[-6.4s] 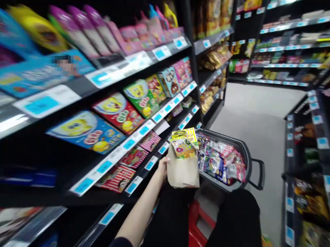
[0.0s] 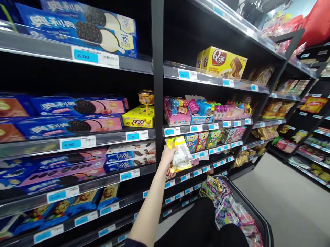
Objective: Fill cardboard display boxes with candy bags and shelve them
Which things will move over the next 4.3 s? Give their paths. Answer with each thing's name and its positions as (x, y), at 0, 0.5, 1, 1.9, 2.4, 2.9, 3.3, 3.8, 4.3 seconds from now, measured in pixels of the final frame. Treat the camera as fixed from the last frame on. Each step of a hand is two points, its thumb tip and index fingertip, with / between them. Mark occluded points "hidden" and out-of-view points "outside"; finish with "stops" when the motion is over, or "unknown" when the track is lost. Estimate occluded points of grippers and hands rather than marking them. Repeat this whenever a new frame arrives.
yellow pineapple candy bag: hidden hidden outside outside outside (256, 239) (256, 243) outside outside

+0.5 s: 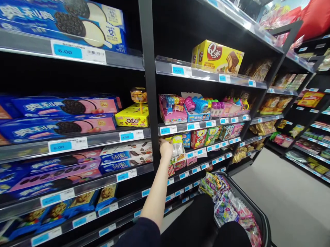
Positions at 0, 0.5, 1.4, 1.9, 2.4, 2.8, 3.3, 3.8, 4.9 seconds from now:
yellow pineapple candy bag: hidden outside outside outside (253, 235) (253, 239) outside outside outside
left hand: (172, 138)/(166, 134) outside/(220, 228) outside (243, 240)/(242, 227) (242, 226)/(243, 215) (239, 220)/(243, 223) (243, 224)/(240, 228) (241, 235)/(242, 241) (240, 226)/(233, 214)

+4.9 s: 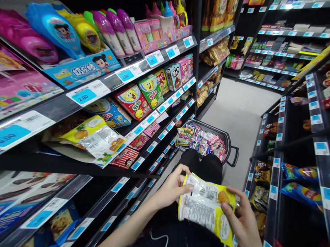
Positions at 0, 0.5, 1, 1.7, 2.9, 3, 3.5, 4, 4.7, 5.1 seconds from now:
yellow pineapple candy bag: (207, 207) (209, 200) (207, 200) (203, 194) hidden hidden hidden hidden hidden hidden
yellow pineapple candy bag: (190, 207) (190, 207) (190, 207) (190, 207) (196, 195) (196, 196) (199, 198) (199, 182) (202, 186) (203, 180)
left hand: (194, 188)/(190, 174) (191, 190)/(187, 198) (188, 186)/(188, 176) (185, 170)/(183, 178) (188, 190)/(190, 175) (189, 188)/(192, 176) (182, 180)/(197, 184) (188, 190)/(192, 166) (192, 195)/(196, 181) (185, 186)/(184, 161)
right hand: (224, 200)/(228, 188) (223, 198)/(223, 203) (236, 219)/(228, 207) (218, 197)/(217, 204) (198, 176)/(198, 173) (199, 186)/(198, 182) (213, 195)/(207, 192) (221, 196)/(220, 174) (218, 185)/(219, 168) (216, 185)/(223, 176)

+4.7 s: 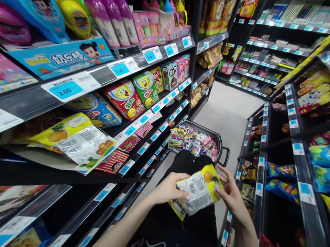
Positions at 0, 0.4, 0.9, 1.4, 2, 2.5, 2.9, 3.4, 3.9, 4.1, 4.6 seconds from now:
yellow pineapple candy bag: (200, 189) (202, 184) (205, 191) (205, 195) (208, 207) (210, 206) (205, 194) (206, 193) (202, 199) (200, 201) (199, 195)
left hand: (192, 200)/(195, 185) (186, 191)/(183, 164) (192, 191)/(193, 186) (191, 181)/(191, 189) (184, 192)/(191, 184) (184, 191)/(193, 187) (184, 181)/(183, 194) (180, 184)/(181, 196) (179, 192)/(182, 185) (185, 187)/(179, 166) (196, 200)/(191, 185)
right hand: (217, 188)/(217, 170) (216, 188)/(224, 178) (220, 198)/(219, 190) (222, 195)/(219, 197) (239, 208)/(226, 198) (227, 224)/(224, 214) (224, 199)/(225, 213) (225, 200)/(223, 209) (221, 205)/(222, 204) (213, 199)/(224, 191) (201, 196)/(218, 172)

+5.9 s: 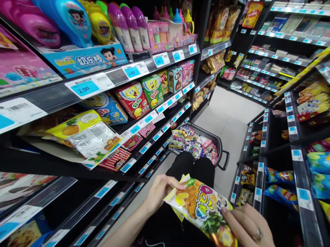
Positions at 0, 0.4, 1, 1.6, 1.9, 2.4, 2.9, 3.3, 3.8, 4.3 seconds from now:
yellow pineapple candy bag: (203, 208) (201, 192) (197, 189) (197, 195) (197, 206) (199, 191) (201, 187) (201, 190) (198, 179) (206, 142)
yellow pineapple candy bag: (179, 208) (179, 208) (179, 208) (179, 208) (179, 208) (179, 208) (179, 208) (179, 208) (179, 208) (183, 200)
left hand: (174, 179)/(184, 191) (183, 180)/(178, 171) (177, 174)/(175, 185) (177, 187)/(179, 190) (170, 201)/(176, 203) (181, 181)/(179, 173) (181, 179)/(182, 184) (186, 172)/(176, 184) (185, 173)/(182, 159) (177, 209)/(176, 194)
right hand: (224, 228)/(219, 212) (220, 196)/(213, 183) (209, 190)/(205, 191) (218, 200)/(211, 196) (224, 221)/(214, 208) (220, 189)/(221, 177) (218, 194)/(219, 196) (217, 185)/(220, 197) (214, 182)/(215, 181) (211, 141)/(212, 140)

